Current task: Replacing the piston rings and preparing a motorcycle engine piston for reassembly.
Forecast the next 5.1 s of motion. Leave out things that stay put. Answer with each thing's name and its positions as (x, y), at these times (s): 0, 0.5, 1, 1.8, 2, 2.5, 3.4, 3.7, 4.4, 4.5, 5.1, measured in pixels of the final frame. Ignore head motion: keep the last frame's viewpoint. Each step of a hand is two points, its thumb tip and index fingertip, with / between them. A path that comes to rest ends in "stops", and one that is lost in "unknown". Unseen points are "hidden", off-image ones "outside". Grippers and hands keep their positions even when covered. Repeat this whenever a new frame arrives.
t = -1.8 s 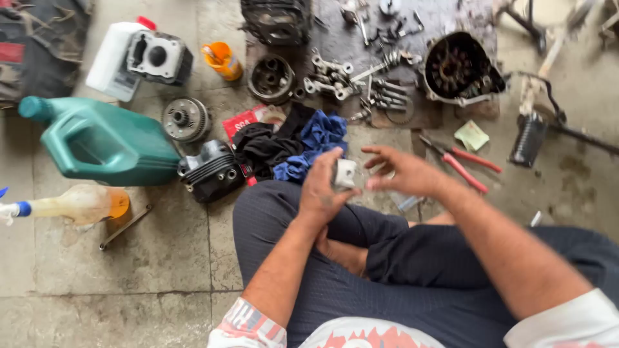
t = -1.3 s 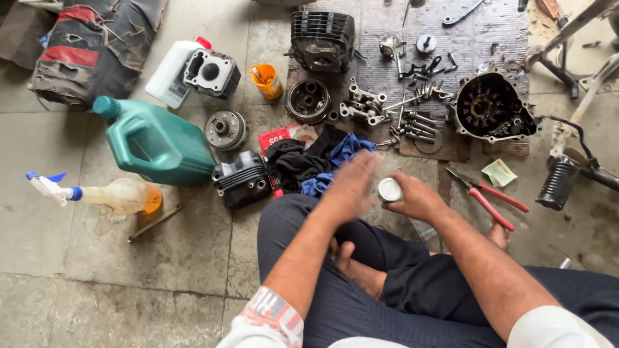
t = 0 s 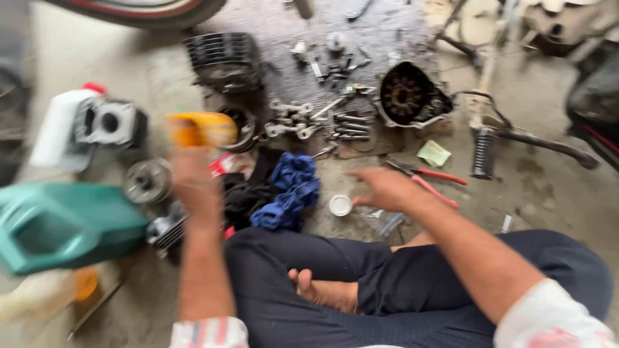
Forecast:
orange plastic container: (203, 130) (396, 227) (390, 233) (271, 176) (274, 186) stops
steel piston pin: hidden hidden hidden (408, 207) (410, 206) (393, 229) (386, 223) (389, 222) (382, 215) (383, 216) (382, 226)
small clear plastic wrapper: hidden (397, 206) (400, 206) (406, 208) (408, 206) (392, 229) (386, 223) (389, 222) (382, 215) (383, 216) (382, 226)
left hand: (199, 159)/(203, 153) (396, 254)/(383, 212) (391, 247)/(378, 211) (287, 187)/(252, 169) (299, 188)/(246, 167) (378, 233)/(385, 224) (380, 227)/(385, 211) (380, 226)/(387, 214) (384, 225)/(382, 203) (384, 227)/(384, 203) (386, 235)/(382, 219)
right hand: (355, 206)/(350, 172) (409, 226)/(404, 203) (389, 215)/(394, 208) (424, 208)/(418, 190) (425, 207)/(417, 196) (404, 225)/(407, 224) (395, 222)/(390, 213) (396, 222)/(396, 213) (387, 222)/(386, 217) (389, 223)/(387, 219) (392, 225)/(392, 222)

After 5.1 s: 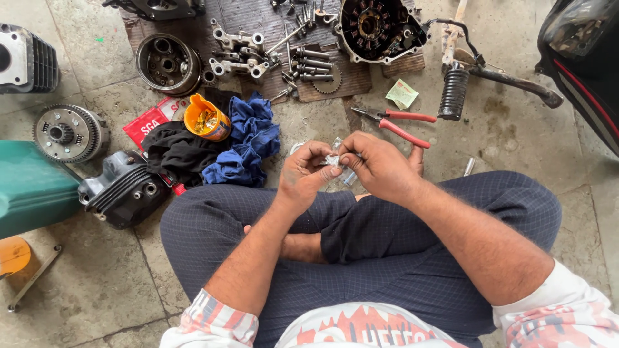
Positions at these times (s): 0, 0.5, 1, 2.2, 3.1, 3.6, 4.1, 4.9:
steel piston pin: (332, 160) (337, 168) (338, 162) (338, 162) (298, 131) (299, 128) (302, 133) (306, 142)
small clear plastic wrapper: (332, 160) (337, 168) (338, 162) (338, 162) (299, 127) (303, 123) (333, 164) (309, 137)
red-handled pliers: (388, 119) (388, 119) (388, 119) (388, 119) (380, 103) (328, 155) (438, 80) (386, 130)
left hand: (336, 170)/(332, 153) (331, 171)/(327, 166) (320, 157)/(328, 152) (331, 164)/(330, 158) (300, 136)/(307, 125) (303, 133)/(301, 122) (325, 171)/(326, 167) (303, 145)/(312, 138)
right hand: (342, 159)/(343, 156) (344, 166)/(344, 163) (346, 162)/(347, 159) (345, 166)/(343, 164) (387, 113)/(392, 104) (344, 164)/(350, 164) (452, 57)/(431, 73) (386, 133)/(387, 110)

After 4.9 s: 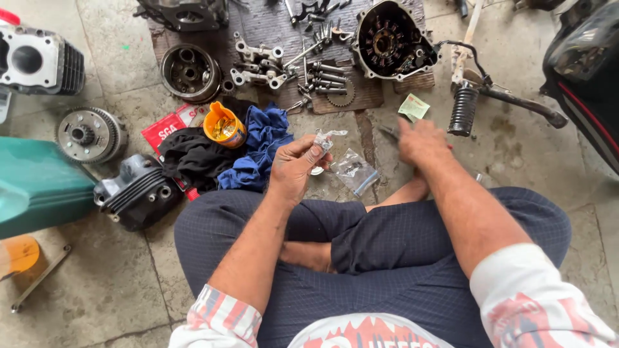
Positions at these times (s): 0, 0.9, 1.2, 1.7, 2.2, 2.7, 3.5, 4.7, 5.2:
silver piston: (317, 170) (317, 170) (317, 170) (317, 170) (317, 170) (317, 170) (326, 163) (326, 126) (328, 128)
steel piston pin: (321, 145) (333, 145) (338, 148) (335, 145) (336, 141) (349, 126) (389, 117) (351, 138) (346, 136)
small clear plastic wrapper: (324, 141) (338, 142) (343, 145) (337, 144) (336, 141) (321, 128) (264, 152) stops
red-handled pliers: (399, 136) (441, 134) stops
left hand: (319, 148)/(326, 142) (335, 151)/(334, 138) (329, 150)/(339, 147) (331, 149)/(333, 141) (325, 149)/(328, 144) (300, 134)/(303, 132) (314, 182)/(322, 149) (302, 127)/(318, 120) (322, 150)/(316, 108)
right hand: (397, 142)/(399, 120) (344, 139)/(347, 132) (361, 140)/(361, 135) (348, 146)/(346, 140) (351, 138)/(346, 129) (354, 139)/(355, 123) (397, 113)/(394, 101) (360, 146)/(360, 131) (352, 147)/(353, 133)

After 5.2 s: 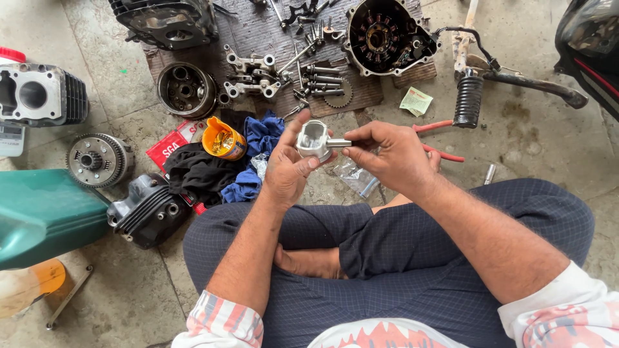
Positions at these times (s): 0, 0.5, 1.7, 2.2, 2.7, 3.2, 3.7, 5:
silver piston: (312, 139) (315, 146) (328, 153) (325, 153) (326, 142) (335, 144) (335, 146) (299, 129)
steel piston pin: (339, 143) (339, 144) (344, 146) (341, 145) (330, 153) (318, 161) (322, 166) (300, 152)
left hand: (315, 160)/(308, 118) (314, 158)/(323, 137) (337, 177)/(325, 150) (337, 169)/(327, 146) (332, 162)/(333, 149) (328, 164)/(335, 143) (310, 143)/(338, 136) (303, 132)/(313, 120)
right hand: (346, 153)/(346, 140) (349, 150)/(347, 138) (349, 148)/(346, 135) (344, 152)/(343, 141) (342, 162)/(327, 147) (335, 170)/(332, 116) (345, 166)/(333, 119) (345, 153)/(344, 140)

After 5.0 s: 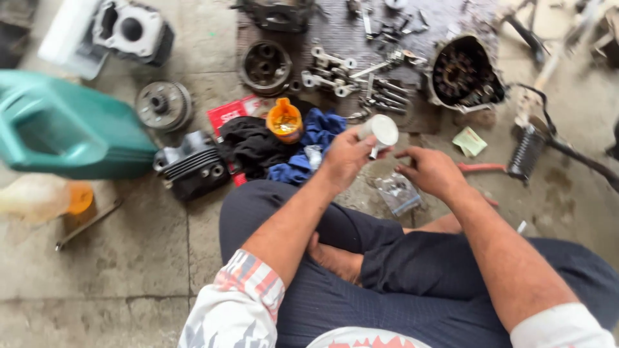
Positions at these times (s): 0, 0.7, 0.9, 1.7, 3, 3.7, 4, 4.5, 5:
silver piston: (380, 131) (382, 161) (380, 163) (378, 171) stops
orange plastic container: (284, 121) (284, 121) (284, 121) (283, 128) (397, 134) (411, 140) (408, 121) (230, 97) (197, 62)
steel piston pin: (374, 153) (372, 173) (370, 175) (372, 183) stops
gold foil packet: (284, 124) (284, 124) (284, 124) (283, 130) (356, 149) (337, 127) (347, 141) (352, 130) (364, 145)
left hand: (374, 137)/(384, 129) (363, 138)/(352, 130) (280, 108)/(275, 99) (267, 120)/(263, 118) (338, 146)/(343, 138) (322, 121)/(320, 115) (329, 138)/(335, 130) (333, 126)/(339, 121) (357, 146)/(355, 126)
right hand: (398, 170)/(399, 157) (377, 176)/(382, 144) (383, 177)/(378, 147) (385, 163)/(390, 124) (408, 137)/(400, 108) (433, 119)/(405, 131) (437, 112)/(409, 120) (227, 86)/(229, 104) (431, 139)/(424, 135)

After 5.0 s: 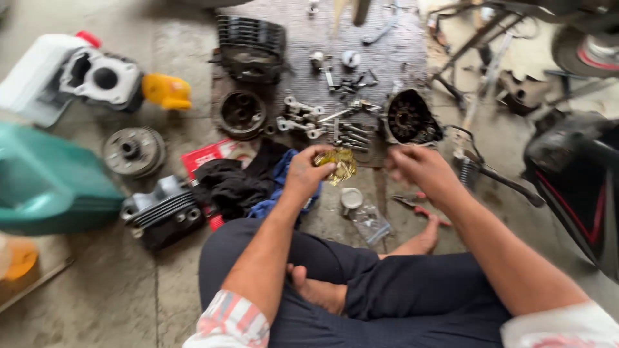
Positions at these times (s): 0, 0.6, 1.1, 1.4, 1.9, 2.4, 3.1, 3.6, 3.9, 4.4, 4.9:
red-handled pliers: (418, 204) (418, 204) (411, 190) (415, 192) (400, 162) (379, 174) (474, 141) (424, 185) (458, 187) stops
gold foil packet: (338, 165) (368, 188) (345, 163) (343, 158) (338, 156) (346, 158) (335, 154) (345, 158) (358, 170) (380, 168) (378, 171)
left hand: (332, 167)/(328, 149) (365, 176)/(368, 181) (332, 156)/(335, 157) (328, 151)/(332, 152) (329, 147)/(330, 146) (342, 151)/(339, 146) (322, 143)/(322, 147) (330, 151)/(333, 143) (344, 161)/(347, 158) (362, 178)/(364, 179) (357, 164)/(361, 175)
right hand: (398, 156)/(391, 153) (379, 176)/(376, 178) (409, 190)/(411, 180) (422, 190)/(422, 177) (393, 175)/(393, 172) (366, 184)/(369, 185) (458, 135)/(453, 140) (422, 191)/(421, 178) (397, 167)/(395, 149) (384, 154)/(381, 156) (388, 156)/(385, 158)

